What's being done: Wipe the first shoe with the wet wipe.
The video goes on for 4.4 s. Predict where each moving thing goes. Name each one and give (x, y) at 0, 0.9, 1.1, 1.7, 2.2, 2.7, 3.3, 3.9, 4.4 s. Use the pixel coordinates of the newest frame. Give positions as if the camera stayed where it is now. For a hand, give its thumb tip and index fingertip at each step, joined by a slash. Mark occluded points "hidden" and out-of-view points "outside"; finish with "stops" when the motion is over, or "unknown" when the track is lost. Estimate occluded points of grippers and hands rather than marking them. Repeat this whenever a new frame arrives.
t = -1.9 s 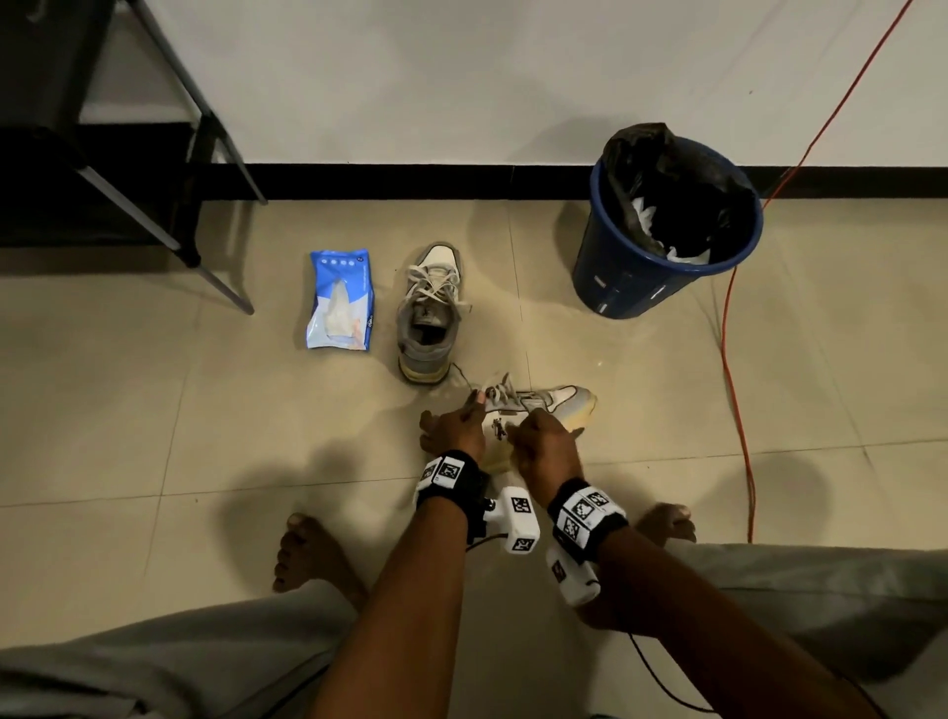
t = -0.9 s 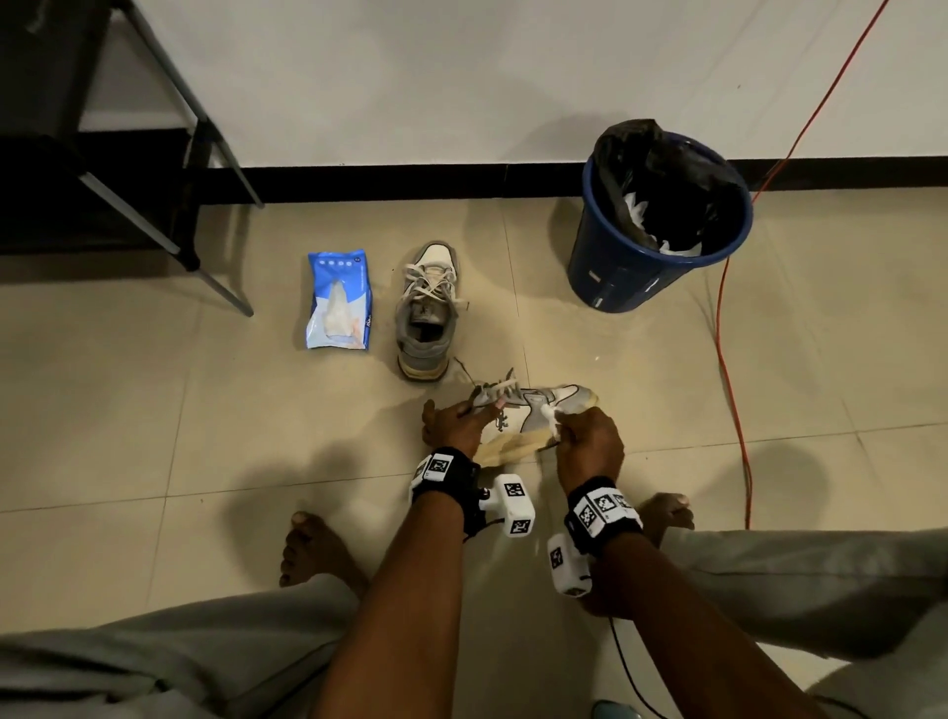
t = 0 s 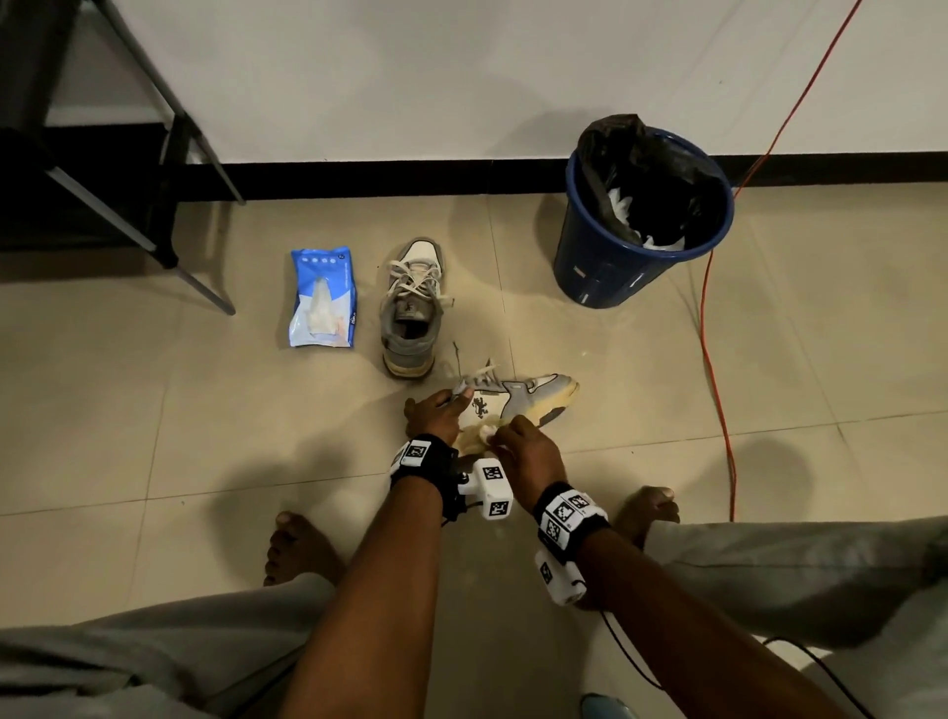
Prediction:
white wet wipe: (487, 433) (544, 389) (556, 380) (526, 404) (559, 390) (530, 399) (528, 398) (534, 391) (518, 404)
left hand: (474, 388)/(465, 407) (476, 403)/(446, 391) (472, 401)/(461, 403) (520, 425)/(509, 370) (512, 448)/(505, 377) (514, 454)/(505, 383) (532, 464)/(508, 394) (530, 463)/(508, 392) (523, 437)/(501, 381)
right hand: (494, 452)/(494, 448) (515, 429)/(505, 416) (563, 406)/(566, 394) (524, 435)/(510, 418) (565, 396)/(566, 388) (538, 413)/(535, 411) (538, 405)/(541, 416) (547, 405)/(542, 406) (531, 407)/(528, 408)

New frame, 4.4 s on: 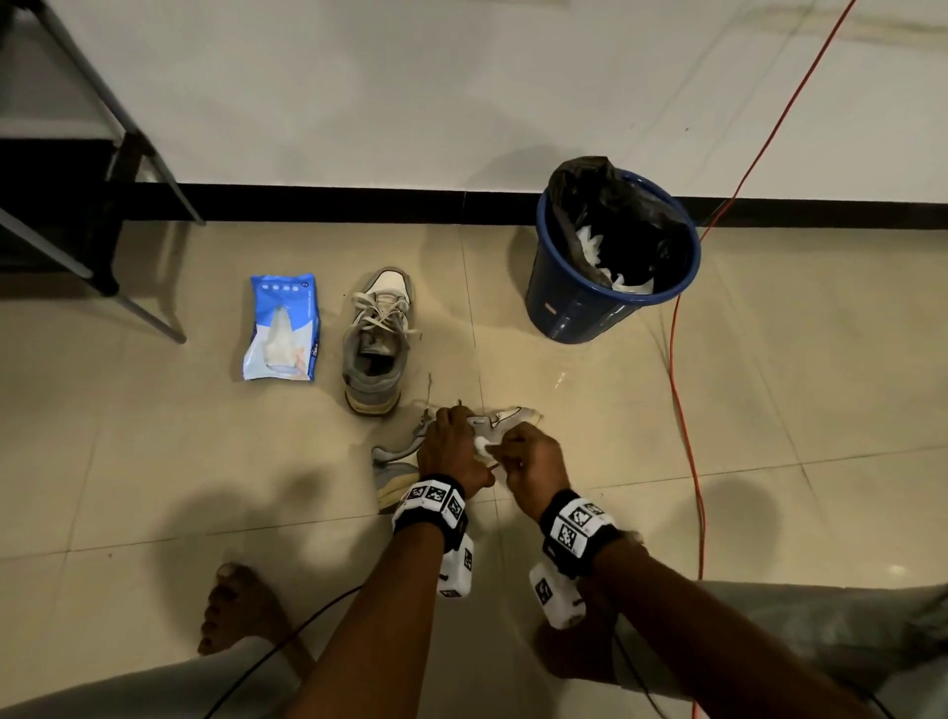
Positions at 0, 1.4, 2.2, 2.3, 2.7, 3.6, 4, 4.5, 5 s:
grey and white sneaker: (456, 448) (492, 468) (488, 463) (493, 462) (490, 446) (497, 464) (501, 464) (487, 475) (494, 479)
white wet wipe: (484, 448) (557, 438) (551, 434) (563, 426) (545, 430) (564, 440) (538, 451) (522, 436) (546, 446)
left hand: (489, 483)/(468, 422) (541, 523)/(506, 448) (538, 518)/(506, 440) (539, 517)/(504, 439) (525, 495)/(492, 420) (542, 490)/(517, 456) (542, 480)/(522, 456) (539, 488)/(524, 460) (546, 496)/(527, 464)
right hand: (498, 451)/(495, 452) (584, 463)/(571, 447) (572, 458)/(566, 445) (585, 439)/(578, 429) (566, 453)/(556, 438) (568, 469)/(574, 461) (560, 495)/(562, 488) (543, 476)/(549, 476) (568, 475)/(572, 473)

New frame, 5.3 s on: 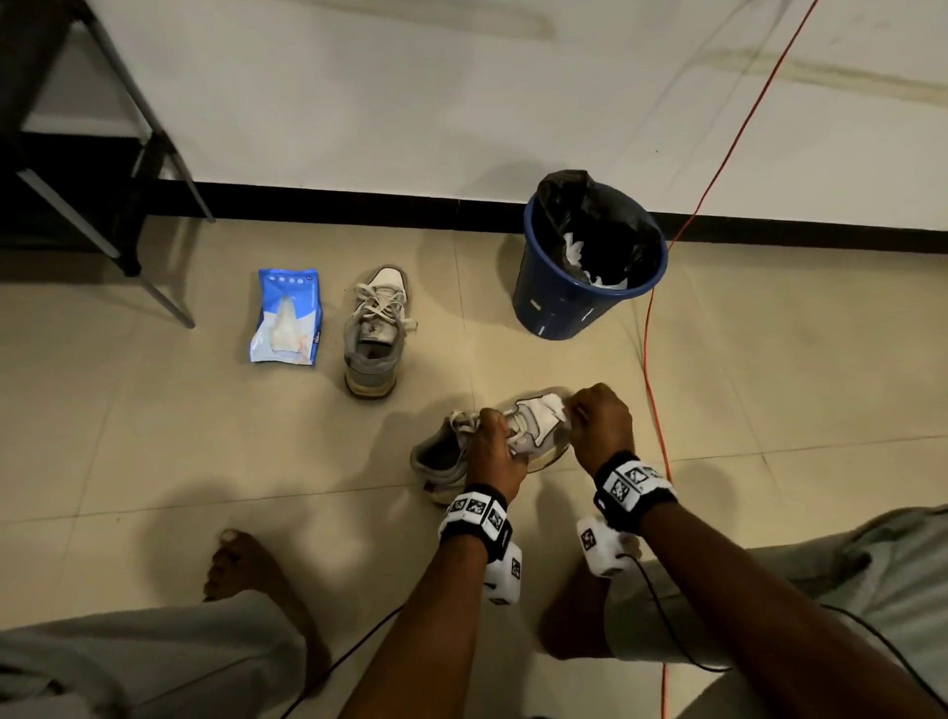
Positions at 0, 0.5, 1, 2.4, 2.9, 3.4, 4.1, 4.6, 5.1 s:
grey and white sneaker: (489, 443) (512, 415) (496, 406) (472, 410) (489, 410) (499, 413) (482, 394) (479, 379) (468, 389)
white wet wipe: (560, 406) (580, 370) (552, 377) (496, 435) (536, 419) (511, 417) (500, 393) (446, 412) (479, 392)
left hand: (527, 452)/(508, 429) (556, 452)/(504, 414) (552, 443)/(489, 392) (500, 460)/(492, 431) (508, 454)/(496, 417) (488, 464)/(482, 411) (472, 439)/(454, 404) (467, 436)/(453, 405) (471, 407)/(431, 393)
right hand: (565, 424)/(563, 421) (597, 381)/(596, 377) (568, 386)/(567, 380) (516, 440)/(506, 434) (548, 419)/(544, 412) (519, 423)/(516, 413) (514, 401)/(505, 390) (471, 417)/(456, 407) (495, 399)/(487, 392)

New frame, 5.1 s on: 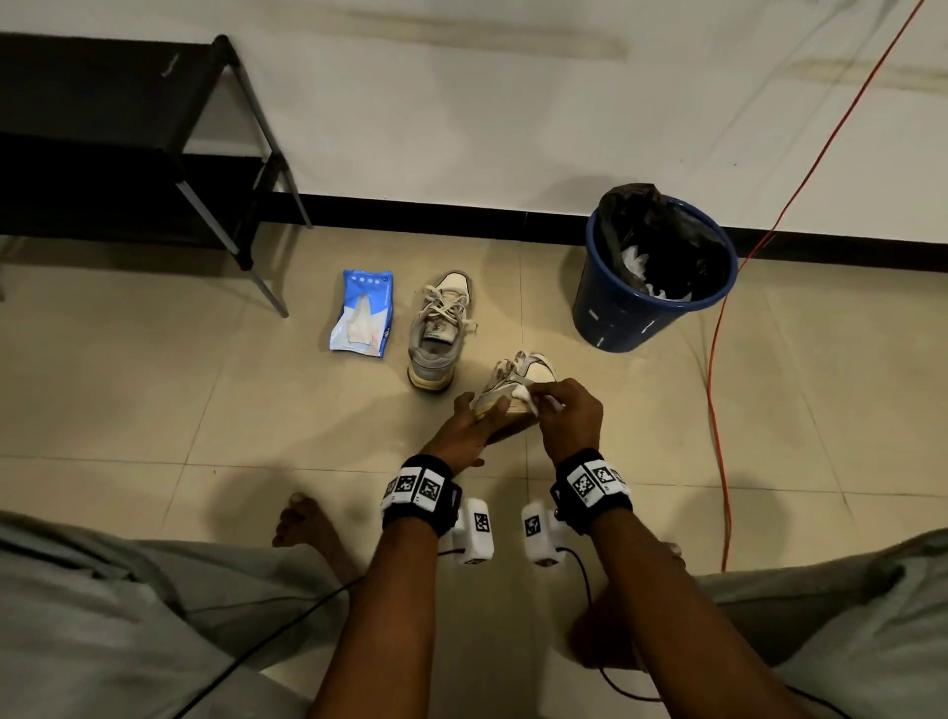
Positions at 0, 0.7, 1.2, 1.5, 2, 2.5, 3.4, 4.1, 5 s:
white wet wipe: (524, 393) (519, 407) (520, 410) (532, 407) (508, 400) (533, 393) (525, 406) hidden (545, 404)
left hand: (515, 404)/(481, 390) (506, 392)/(479, 390) (497, 398)/(469, 419) (506, 403)/(479, 415) (523, 426)/(493, 398) (511, 416)/(485, 400) (510, 398)/(486, 400) (512, 388)/(484, 400) (524, 407)/(487, 404)
right hand: (539, 401)/(532, 394) (532, 411)/(518, 406) (531, 416)/(520, 406) (543, 412)/(536, 402) (522, 406)/(511, 396) (539, 402)/(536, 394) (528, 415)/(526, 407) (521, 418)/(518, 411) (547, 408)/(547, 402)

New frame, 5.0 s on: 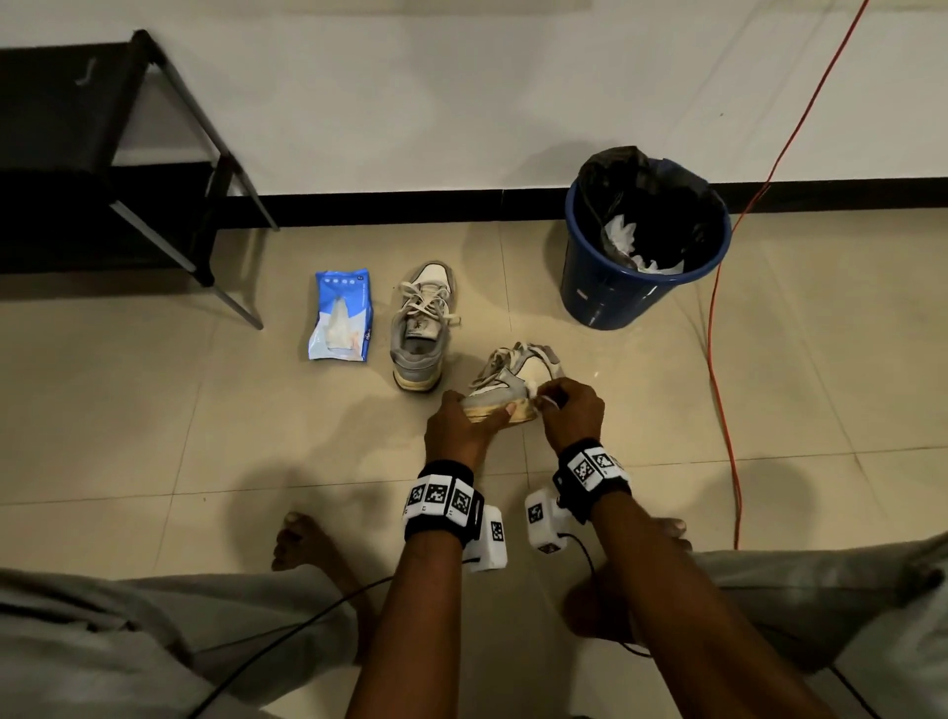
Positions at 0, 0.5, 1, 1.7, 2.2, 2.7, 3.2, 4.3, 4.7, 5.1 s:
grey and white sneaker: (512, 384) (514, 380) (493, 398) (495, 388) (497, 387) (490, 403) (503, 401) (486, 407) (476, 402) (483, 399)
white wet wipe: (535, 397) (505, 399) (516, 385) (487, 393) (496, 397) (515, 413) (486, 430) (494, 391) (464, 383) (448, 404)
left hand: (511, 405)/(473, 403) (505, 410)/(470, 406) (487, 428)/(458, 418) (485, 418)/(457, 414) (476, 414)/(452, 417) (464, 444)/(445, 448) (467, 405)/(479, 365) (489, 455)/(456, 401) (490, 449)/(447, 418) (496, 458)/(452, 422)
right hand: (538, 401)/(537, 394) (519, 418)/(518, 410) (522, 382)/(519, 375) (504, 401)/(503, 399) (509, 411)/(508, 407) (523, 420)/(522, 412) (499, 439)/(495, 434) (502, 399)/(497, 387) (477, 392)/(477, 393) (461, 412)/(465, 419)

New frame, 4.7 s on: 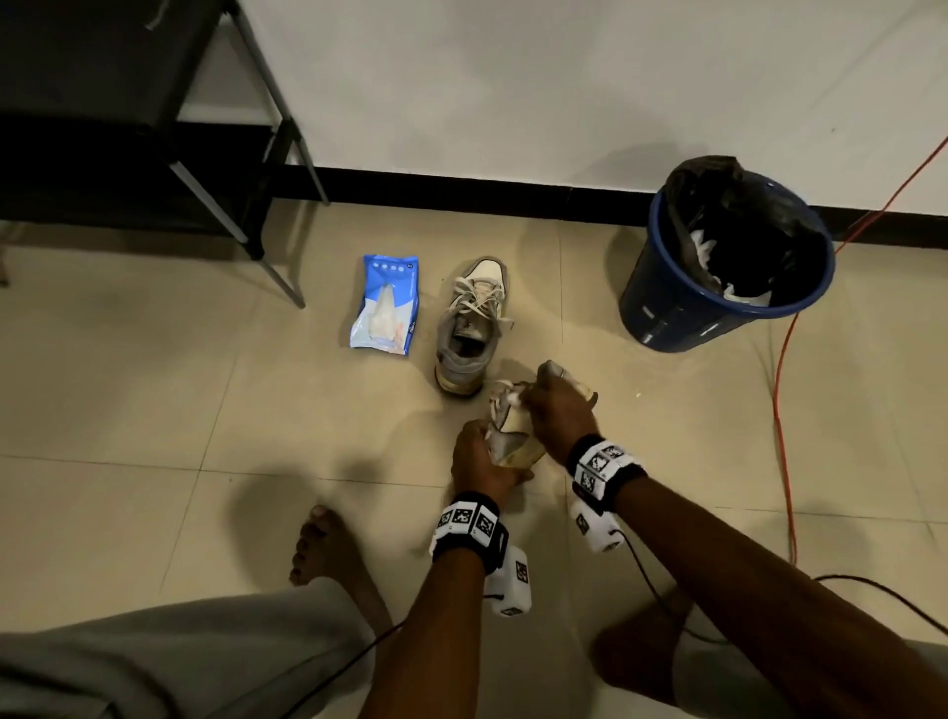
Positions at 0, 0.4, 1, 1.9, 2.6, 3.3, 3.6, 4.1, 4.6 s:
grey and white sneaker: (526, 420) (535, 417) (525, 423) (519, 420) (527, 410) (530, 410) (534, 416) (545, 416) (557, 412)
white wet wipe: (515, 397) (497, 418) (514, 407) (538, 395) (533, 413) (529, 432) (553, 419) (515, 455) (572, 421)
left hand: (538, 473)/(493, 433) (543, 484)/(498, 437) (541, 473)/(490, 432) (528, 474)/(485, 430) (531, 466)/(485, 428) (530, 467)/(483, 424) (534, 474)/(490, 426) (521, 471)/(492, 417) (563, 462)/(554, 373)
right hand: (529, 409)/(528, 410) (510, 430)/(513, 437) (530, 422)/(522, 410) (555, 410)/(548, 405) (544, 444)/(540, 439) (560, 454)/(542, 446) (588, 452)/(570, 442) (534, 478)/(516, 470) (589, 439)/(581, 430)

